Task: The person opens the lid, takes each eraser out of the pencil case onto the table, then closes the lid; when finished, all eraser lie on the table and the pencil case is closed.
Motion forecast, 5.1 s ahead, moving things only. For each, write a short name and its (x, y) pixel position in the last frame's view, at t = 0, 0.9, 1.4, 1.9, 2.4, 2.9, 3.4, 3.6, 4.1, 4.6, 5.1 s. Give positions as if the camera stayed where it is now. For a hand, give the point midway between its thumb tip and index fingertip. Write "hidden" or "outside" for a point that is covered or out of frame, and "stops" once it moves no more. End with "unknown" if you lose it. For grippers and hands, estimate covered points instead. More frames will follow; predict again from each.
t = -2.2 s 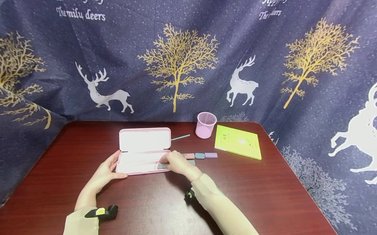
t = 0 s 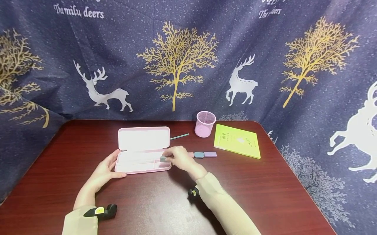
gray-green eraser: (164, 159) (191, 158) (200, 159) stops
right hand: (163, 158) (190, 157) (198, 159) (198, 161) stops

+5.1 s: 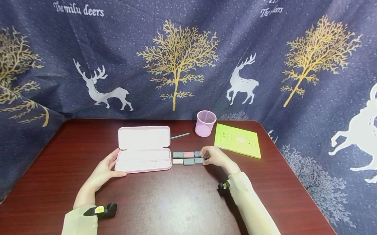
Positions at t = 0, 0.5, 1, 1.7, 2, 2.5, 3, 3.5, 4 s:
pink pencil case: (144, 150) (144, 150) (144, 150) (144, 151) (143, 151) (143, 159) (142, 160) (143, 160) hidden
right hand: (201, 161) (195, 153) (181, 140) (168, 136) (168, 138) (168, 147) (165, 155) (165, 157) unknown

